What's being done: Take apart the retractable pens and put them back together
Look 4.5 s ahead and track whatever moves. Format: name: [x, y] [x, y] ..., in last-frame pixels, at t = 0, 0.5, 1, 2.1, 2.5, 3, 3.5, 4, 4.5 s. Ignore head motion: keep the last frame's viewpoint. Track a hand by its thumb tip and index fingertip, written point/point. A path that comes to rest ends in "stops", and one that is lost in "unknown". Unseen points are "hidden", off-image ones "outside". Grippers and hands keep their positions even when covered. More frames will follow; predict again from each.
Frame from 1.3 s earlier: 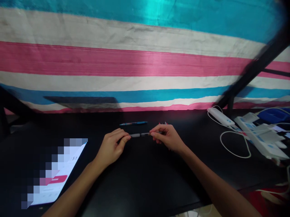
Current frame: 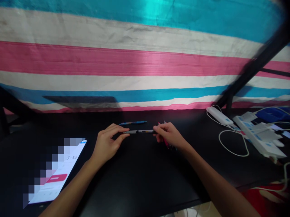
grey retractable pen: [141, 131] [141, 131] [141, 131] [158, 128] [172, 130] stops
left hand: [129, 134]/[130, 130] [129, 134]/[130, 131] [130, 131]/[131, 139] [144, 152]/[147, 147] [139, 147]/[142, 146] stops
right hand: [153, 128]/[154, 135] [153, 129]/[153, 135] [153, 134]/[149, 130] [164, 118]/[159, 118] [179, 112]/[179, 125] [176, 112]/[179, 126] [175, 113]/[178, 126] stops

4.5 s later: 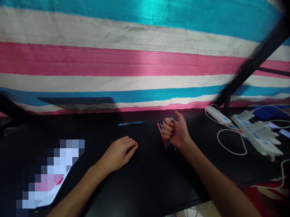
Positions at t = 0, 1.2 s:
grey retractable pen: [169, 131] [157, 129]
right hand: [173, 112]/[174, 125] [155, 131]/[157, 120]

